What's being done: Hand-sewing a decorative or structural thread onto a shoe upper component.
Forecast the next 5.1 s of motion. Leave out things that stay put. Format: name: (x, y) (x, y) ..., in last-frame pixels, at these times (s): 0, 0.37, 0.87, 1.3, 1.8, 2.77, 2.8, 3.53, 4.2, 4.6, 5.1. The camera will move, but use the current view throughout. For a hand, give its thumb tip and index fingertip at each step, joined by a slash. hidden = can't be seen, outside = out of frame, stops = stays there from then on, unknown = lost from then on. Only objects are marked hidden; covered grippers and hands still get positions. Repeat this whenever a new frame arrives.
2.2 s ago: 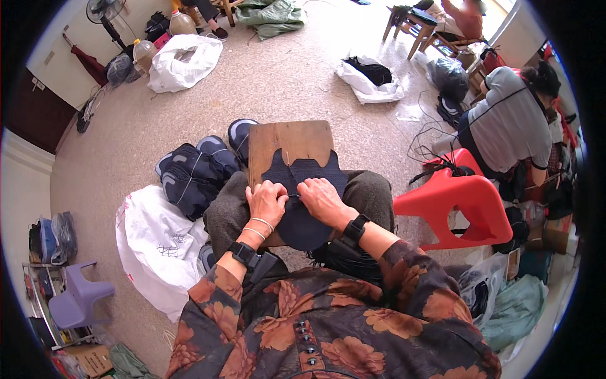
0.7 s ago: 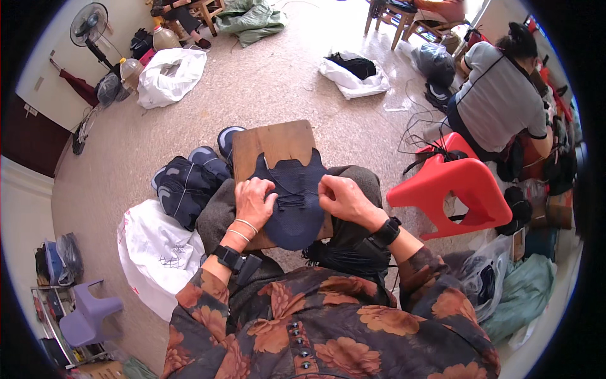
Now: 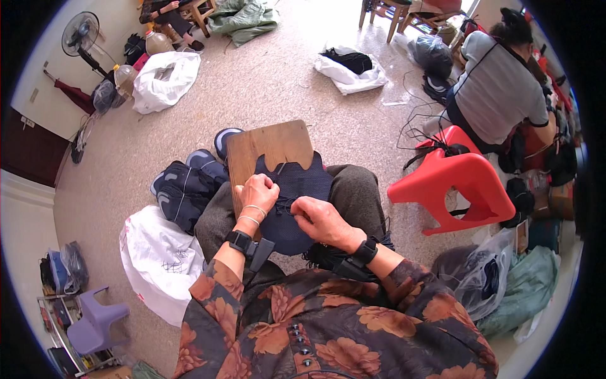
black shoelace with clear tips: (284, 200) (291, 196) (296, 195) (290, 199) (292, 195) (297, 199) (298, 198) (301, 199) (300, 195) (302, 194) (302, 199)
left hand: (276, 183)/(269, 188) (282, 185)/(283, 184) (291, 193)/(293, 191) (277, 182)/(278, 182) (291, 194)/(297, 190) (285, 195)/(283, 186) (289, 197)/(290, 191) (299, 208)/(296, 191) (296, 200)/(296, 189) (298, 195)/(295, 191) (294, 196)/(292, 193)
right hand: (299, 217)/(298, 213) (304, 194)/(303, 190) (307, 169)/(304, 172) (306, 174)/(302, 179) (299, 185)/(298, 177) (317, 190)/(317, 188) (316, 191)/(317, 190) (319, 195)/(319, 194) (312, 188)/(314, 188) (311, 189)/(312, 187) (324, 184)/(316, 184)

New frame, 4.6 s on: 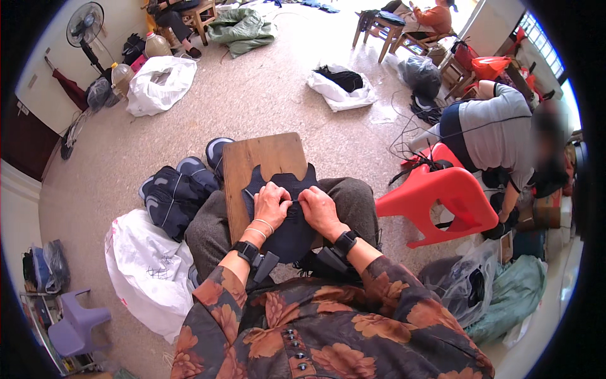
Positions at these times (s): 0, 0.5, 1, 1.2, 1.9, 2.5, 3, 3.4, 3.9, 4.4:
black shoelace with clear tips: (294, 204) (294, 209) (295, 209) (296, 208) (284, 210) (272, 210) (275, 213) stops
left hand: (290, 205)/(287, 200) (286, 205)/(285, 202) (290, 205)/(289, 202) (289, 206)/(287, 200) (264, 211)/(262, 209) (258, 203)/(249, 208) (259, 201)/(253, 206) (260, 209)/(260, 209) (260, 211)/(260, 210) (265, 209)/(263, 206)
right hand: (303, 199)/(304, 198) (315, 194)/(308, 194) (304, 205)/(308, 205) (306, 201)/(308, 200) (304, 204)/(305, 202) (285, 207)/(282, 202) (288, 199)/(288, 196) (286, 197)/(288, 195) (285, 202)/(284, 200) (286, 208)/(282, 204)

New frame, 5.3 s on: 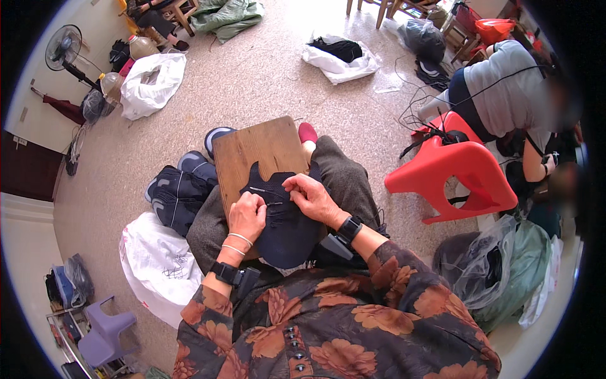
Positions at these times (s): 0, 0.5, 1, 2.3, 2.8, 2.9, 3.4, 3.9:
black shoelace with clear tips: (277, 203) (274, 203) (280, 204) (284, 205) (296, 208) stops
left hand: (264, 206)/(261, 206) (265, 209)/(260, 211) (270, 203)/(265, 204) (271, 210)/(271, 204) (289, 206)/(287, 203) stops
right hand: (293, 193)/(287, 185) (282, 206)/(285, 200) (295, 204)/(293, 200) (300, 201)/(303, 199) (311, 202)/(307, 194) (313, 203)/(311, 196) (317, 206)/(317, 202) (300, 202)/(301, 198)

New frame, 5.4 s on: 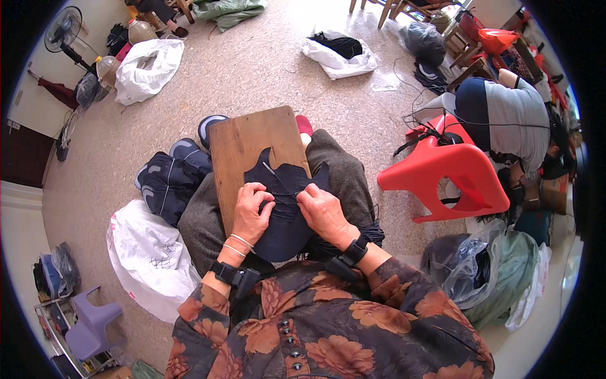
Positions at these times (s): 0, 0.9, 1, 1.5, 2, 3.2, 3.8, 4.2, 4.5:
black shoelace with clear tips: (285, 200) (282, 200) (282, 200) (282, 200) (282, 201) (280, 202) (271, 199) (281, 203) (282, 203)
left hand: (272, 204)/(270, 200) (267, 213)/(266, 200) (267, 212)/(265, 199) (271, 213)/(265, 203) (276, 219)/(266, 201) (263, 210)/(264, 200) (265, 209)/(263, 203) (265, 209)/(263, 204) (269, 214)/(264, 211)
right hand: (301, 203)/(303, 201) (300, 198)/(302, 198) (301, 199)/(302, 199) (302, 203)/(302, 201) (301, 200)/(301, 199) (298, 210)/(298, 202) (272, 206)/(268, 199) (299, 202)/(299, 197) (299, 216)/(299, 211)

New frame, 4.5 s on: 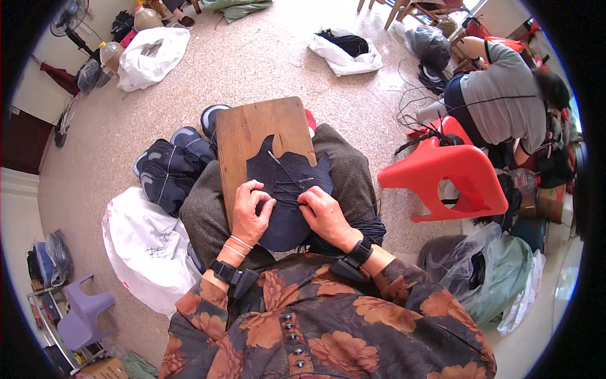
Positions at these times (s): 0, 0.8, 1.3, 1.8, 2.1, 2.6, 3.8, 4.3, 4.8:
left hand: (273, 203)/(268, 200) (279, 210)/(269, 196) (281, 209)/(278, 204) (274, 206)/(273, 202) (277, 205)/(273, 200) (268, 199)/(265, 197) (278, 185)/(276, 180) (274, 182)/(270, 178) (282, 185)/(281, 174)
right hand: (303, 207)/(303, 201) (302, 204)/(303, 203) (301, 211)/(299, 201) (300, 209)/(301, 199) (296, 199)/(298, 196) (300, 199)/(300, 197) (308, 192)/(307, 187) (299, 176)/(299, 172) (300, 185)/(302, 184)

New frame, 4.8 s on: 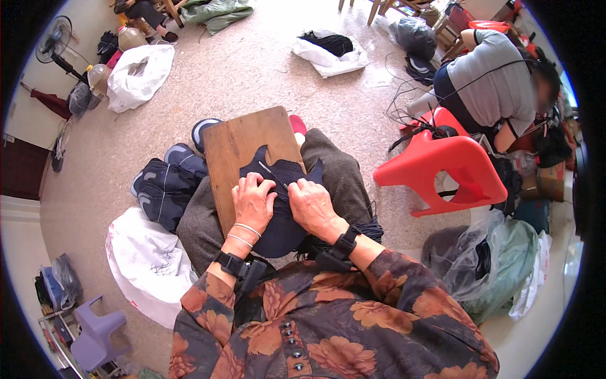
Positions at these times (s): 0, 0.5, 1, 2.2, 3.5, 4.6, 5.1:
navy fabric shoe upper: (280, 205) (288, 209) (290, 211) stops
black shoelace with clear tips: (281, 192) (295, 202) (299, 204) (299, 203) (302, 199) stops
left hand: (276, 195)/(273, 185) (286, 201)/(289, 188) (286, 203)/(293, 191) (286, 207)/(285, 186) (299, 202)/(296, 185) (300, 207)/(301, 188) (298, 208)/(300, 187)
right hand: (293, 195)/(295, 193) (309, 202)/(313, 204) (311, 205)/(316, 208) (307, 204)/(313, 209) (308, 195)/(313, 196) (316, 201)/(321, 199) (317, 202)/(316, 196)

